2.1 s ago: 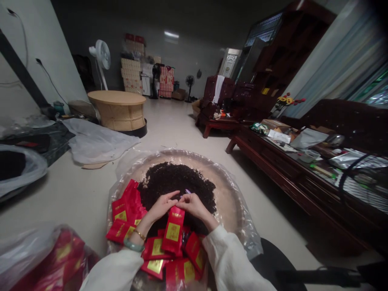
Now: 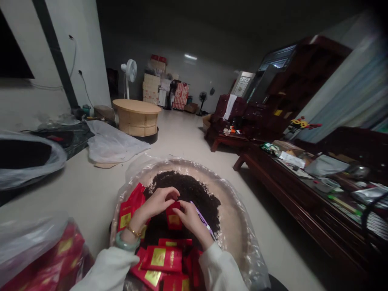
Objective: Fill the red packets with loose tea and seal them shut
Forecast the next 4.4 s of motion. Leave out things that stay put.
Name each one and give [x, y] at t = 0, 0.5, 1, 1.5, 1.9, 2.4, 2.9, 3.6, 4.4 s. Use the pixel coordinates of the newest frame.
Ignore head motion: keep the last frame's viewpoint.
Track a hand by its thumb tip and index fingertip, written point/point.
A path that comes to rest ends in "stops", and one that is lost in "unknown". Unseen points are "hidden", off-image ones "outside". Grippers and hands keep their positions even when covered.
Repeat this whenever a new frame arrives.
red tea packet with gold label: [174, 217] [177, 217] [173, 220] [177, 207] [178, 211] [168, 200] stops
left hand: [174, 201]/[180, 198] [178, 204]/[180, 197] [179, 204]/[180, 196] [176, 209]/[176, 206] [175, 217]/[178, 198] [168, 204]/[167, 194] stops
right hand: [173, 210]/[171, 209] [184, 203]/[180, 197] [182, 203]/[182, 206] [184, 201]/[182, 205] [182, 201]/[183, 210] [177, 209]/[176, 201] [177, 236]/[173, 224] [183, 191]/[179, 189] [182, 210]/[179, 206]

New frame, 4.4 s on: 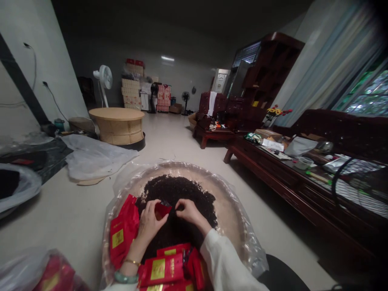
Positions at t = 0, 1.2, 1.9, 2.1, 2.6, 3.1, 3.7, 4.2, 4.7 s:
red tea packet with gold label: [162, 211] [162, 209] [172, 206] [175, 209] [170, 213] [169, 213] [171, 223] [167, 230] [170, 233]
purple handheld heat sealer: [195, 217] [195, 217] [195, 217] [195, 217] [195, 217] [196, 212] [188, 203] [185, 206] [185, 209]
left hand: [164, 212]/[161, 202] [166, 212]/[160, 199] [171, 217]/[167, 201] [172, 222]/[172, 210] [175, 218]/[174, 214] [171, 213]/[172, 210] [176, 223]/[176, 221] [174, 210]/[176, 212] [174, 214]/[177, 212]
right hand: [178, 214]/[174, 211] [177, 207]/[174, 204] [179, 196]/[177, 198] [178, 196]/[180, 200] [183, 197]/[182, 195] [190, 211]/[188, 203] [180, 206]/[177, 200] [177, 209]/[174, 203] [175, 212]/[173, 213]

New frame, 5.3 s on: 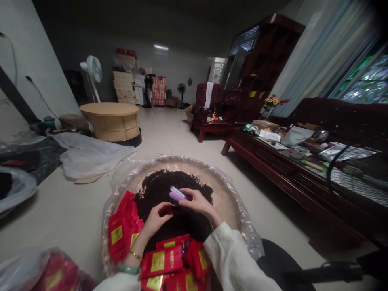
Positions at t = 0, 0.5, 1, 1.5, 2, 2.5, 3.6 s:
red tea packet with gold label: [169, 210] [170, 209] [171, 219] [170, 224] [172, 226] [181, 232] [169, 235]
purple handheld heat sealer: [184, 199] [185, 196] [183, 201] [181, 202] [181, 203] [182, 204] [194, 214]
left hand: [173, 214]/[173, 206] [173, 208]/[173, 202] [178, 212]/[176, 210] [174, 203]/[175, 211] [178, 208]/[177, 210] [184, 210]/[181, 212] [174, 208]/[176, 214]
right hand: [180, 202]/[177, 190] [179, 200]/[178, 190] [176, 202]/[174, 198] [174, 204]/[172, 203] [174, 205]/[172, 204] [174, 205]/[173, 204] [180, 200]/[177, 197]

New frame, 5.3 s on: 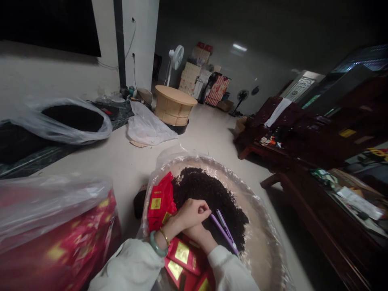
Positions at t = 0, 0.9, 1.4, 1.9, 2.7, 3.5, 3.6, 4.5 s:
red tea packet with gold label: [189, 240] [192, 241] [210, 236] [238, 225] [256, 218] [275, 226] [273, 227] [239, 211]
left hand: [209, 212]/[210, 213] [181, 223]/[179, 229] [187, 216]/[188, 223] [209, 210]/[205, 210] [210, 204]/[208, 200] [207, 195]/[206, 196] [207, 196]/[206, 196] [201, 201]/[199, 192]
right hand: [179, 221]/[176, 218] [182, 238]/[175, 239] [198, 219]/[190, 220] [220, 201]/[215, 194] [220, 209]/[223, 202] [226, 206]/[224, 206] [225, 206]/[221, 206] [217, 204]/[211, 201]

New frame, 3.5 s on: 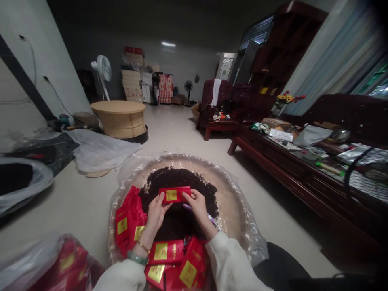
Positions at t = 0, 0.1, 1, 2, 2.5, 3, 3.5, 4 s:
red tea packet with gold label: [175, 195] [175, 196] [163, 197] [160, 196] [166, 200] [167, 200] [165, 200] [163, 201]
left hand: [165, 193]/[167, 193] [166, 193]/[167, 193] [166, 200]/[162, 193] [164, 198]/[159, 192] [169, 202]/[164, 194] stops
right hand: [183, 193]/[184, 193] [182, 193]/[182, 194] [179, 194]/[175, 194] [181, 207]/[176, 201] unknown

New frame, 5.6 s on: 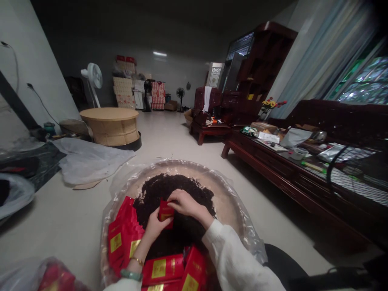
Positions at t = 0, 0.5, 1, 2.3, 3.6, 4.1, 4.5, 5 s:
red tea packet with gold label: [166, 213] [170, 226] [170, 223] [171, 232] [167, 234] [169, 242] [166, 240] [173, 223]
purple handheld heat sealer: [199, 214] [199, 217] [199, 218] [180, 211] [196, 211] [198, 213] [200, 214] hidden
left hand: [171, 217]/[168, 208] [176, 222]/[176, 216] [176, 213]/[176, 209] [180, 217]/[181, 216] [177, 207]/[178, 218] [180, 209]/[180, 223] [179, 210]/[175, 223] [174, 220]/[174, 219]
right hand: [169, 203]/[167, 204] [162, 206]/[170, 208] [189, 216]/[190, 203] [178, 214]/[174, 213] [193, 211]/[192, 210] [171, 218]/[175, 218] [174, 219]/[177, 217] [180, 206]/[185, 210]

